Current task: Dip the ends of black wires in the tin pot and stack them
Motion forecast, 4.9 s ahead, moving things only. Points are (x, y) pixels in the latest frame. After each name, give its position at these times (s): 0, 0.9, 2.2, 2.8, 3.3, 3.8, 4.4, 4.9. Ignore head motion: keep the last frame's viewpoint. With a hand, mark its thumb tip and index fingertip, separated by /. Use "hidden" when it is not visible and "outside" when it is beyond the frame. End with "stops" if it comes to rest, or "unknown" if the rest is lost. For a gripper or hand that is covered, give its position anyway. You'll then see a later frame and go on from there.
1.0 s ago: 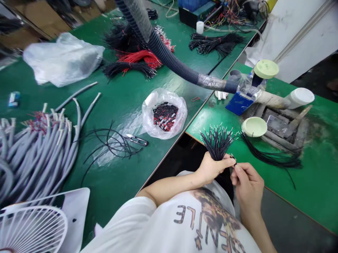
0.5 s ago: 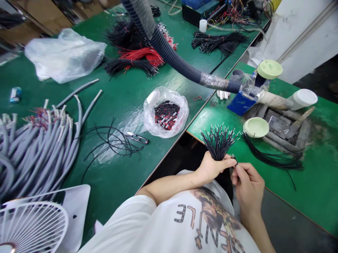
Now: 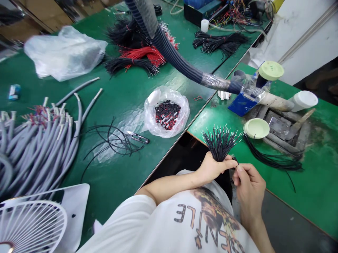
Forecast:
large bundle of black wires: (219, 146) (220, 145) (207, 142) (204, 140) (204, 139) (207, 142) (208, 143) (208, 148)
small bunch of black wires: (236, 164) (239, 164) (265, 131) (301, 130) (293, 130) (296, 146) (251, 154) hidden
left hand: (241, 162)/(230, 166) (240, 160)/(234, 163) (223, 156)/(222, 157) (220, 152)/(219, 153) (219, 151)/(219, 153) (222, 153)/(219, 156) (221, 154)/(222, 159) (221, 158)/(218, 172)
right hand: (238, 166)/(236, 174) (241, 166)/(239, 174) (261, 130)/(261, 133) (291, 127)/(293, 132) (284, 127)/(288, 130) (293, 143)/(293, 145) (249, 155)/(250, 147) (221, 155)/(223, 160)

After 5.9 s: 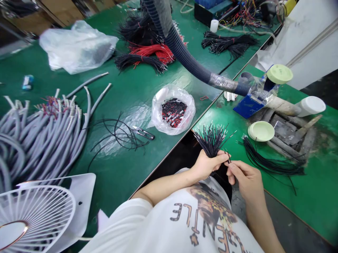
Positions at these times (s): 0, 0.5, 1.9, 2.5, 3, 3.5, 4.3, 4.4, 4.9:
large bundle of black wires: (211, 143) (213, 143) (213, 142) (215, 142) (218, 146) (217, 143) (214, 143) stops
small bunch of black wires: (229, 160) (229, 159) (232, 160) (241, 155) (241, 151) (274, 182) (237, 160) (236, 160) (233, 157)
left hand: (229, 155)/(228, 158) (231, 157)/(229, 159) (232, 155)/(228, 159) (228, 150)/(232, 159) (228, 155)/(232, 167) (233, 155)/(235, 158) (236, 156)/(231, 161) (236, 157)/(231, 163) (235, 155)/(229, 162)
right hand: (229, 164)/(226, 169) (229, 162)/(228, 173) (232, 164)/(229, 168) (240, 160)/(235, 162) (237, 154)/(234, 154) (274, 187)/(273, 196) (235, 164)/(231, 165) (234, 164)/(229, 165) (231, 161)/(227, 164)

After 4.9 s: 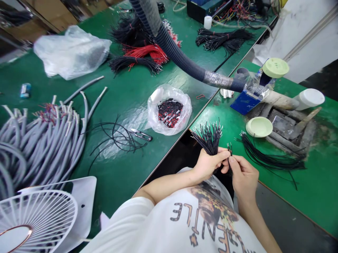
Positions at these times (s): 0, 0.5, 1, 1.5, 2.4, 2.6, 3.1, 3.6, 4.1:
small bunch of black wires: (231, 154) (231, 152) (228, 154) (227, 154) (229, 152) (229, 153) (230, 153) (263, 158) (272, 130)
left hand: (232, 152)/(227, 160) (230, 151)/(229, 156) (226, 148)/(224, 150) (225, 147)/(222, 151) (228, 149)/(225, 152) (229, 150)/(226, 152) (230, 150)/(226, 154) (228, 149)/(227, 148) (225, 149)/(224, 149)
right hand: (229, 158)/(225, 162) (231, 156)/(227, 161) (229, 159)/(226, 162) (228, 157)/(224, 162) (229, 157)/(228, 162) (229, 158)/(227, 163) (230, 158)/(229, 163) (266, 161)/(266, 163) (270, 128)/(273, 135)

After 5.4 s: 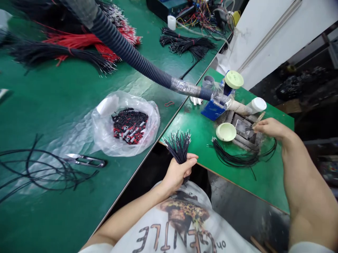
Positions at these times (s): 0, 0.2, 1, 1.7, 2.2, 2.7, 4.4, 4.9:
large bundle of black wires: (178, 148) (178, 148) (181, 149) (190, 160) (182, 157) (183, 160) (180, 156) (183, 157)
small bunch of black wires: (257, 128) (255, 127) (275, 137) hidden hidden hidden hidden hidden
small bunch of black wires: hidden hidden hidden hidden (200, 159) (223, 154) hidden (200, 159)
left hand: (197, 159)/(196, 158) (196, 158)/(195, 158) (198, 158)/(198, 159) (205, 177)/(196, 184) (196, 166)/(197, 179) (199, 169)/(200, 172) (191, 162)/(196, 167) (196, 164)/(198, 175)
right hand: (253, 127)/(255, 132) (252, 127)/(253, 130) (275, 136)/(275, 137) (197, 169)/(199, 173) (201, 164)/(199, 170) (222, 158)/(219, 162) unknown

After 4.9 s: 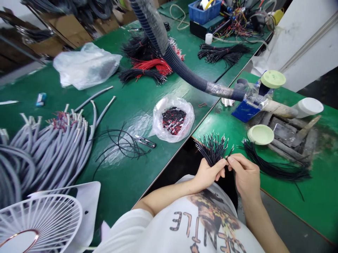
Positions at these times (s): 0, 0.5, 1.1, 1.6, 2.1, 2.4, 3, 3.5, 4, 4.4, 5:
large bundle of black wires: (212, 151) (211, 151) (205, 147) (215, 150) (212, 149) (212, 149) (213, 149) (214, 150) (215, 150) (214, 149) (211, 149)
small bunch of black wires: (229, 156) (227, 154) (261, 166) (231, 166) (230, 165) (230, 165) (230, 163) (231, 163) (233, 163) (232, 163) (296, 173)
left hand: (225, 159)/(226, 171) (224, 159)/(225, 173) (219, 152)/(221, 159) (234, 165)/(228, 169) (231, 161)/(226, 167) (230, 160)/(227, 166) (232, 162)/(226, 168) (233, 162)/(225, 171) (234, 162)/(227, 170) (233, 160)/(227, 168) (227, 159)/(227, 161)
right hand: (228, 158)/(227, 163) (228, 157)/(225, 162) (258, 171)/(256, 176) (232, 169)/(232, 178) (231, 170)/(230, 176) (232, 169)/(230, 174) (232, 168)/(231, 176) (233, 168)/(231, 175) (235, 168)/(233, 175) (235, 168)/(233, 175) (302, 178)/(305, 180)

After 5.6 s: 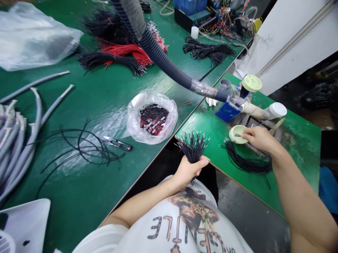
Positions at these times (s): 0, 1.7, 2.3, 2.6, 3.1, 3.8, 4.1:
large bundle of black wires: (193, 149) (191, 147) (195, 151) (197, 152) (197, 155) (194, 154) (194, 153)
small bunch of black wires: (244, 136) (270, 135) (278, 155) (237, 151) hidden hidden hidden
left hand: (208, 160)/(207, 162) (207, 158)/(205, 160) (210, 163)/(209, 165) (212, 166)/(211, 167) (214, 169)/(204, 179) (206, 160)/(205, 178) (205, 160)/(206, 178)
right hand: (242, 136)/(245, 141) (264, 133)/(269, 138) (278, 155)/(276, 156) (236, 152)/(236, 150) (209, 160)/(207, 169) (210, 161)/(207, 167) (215, 158)/(210, 163)

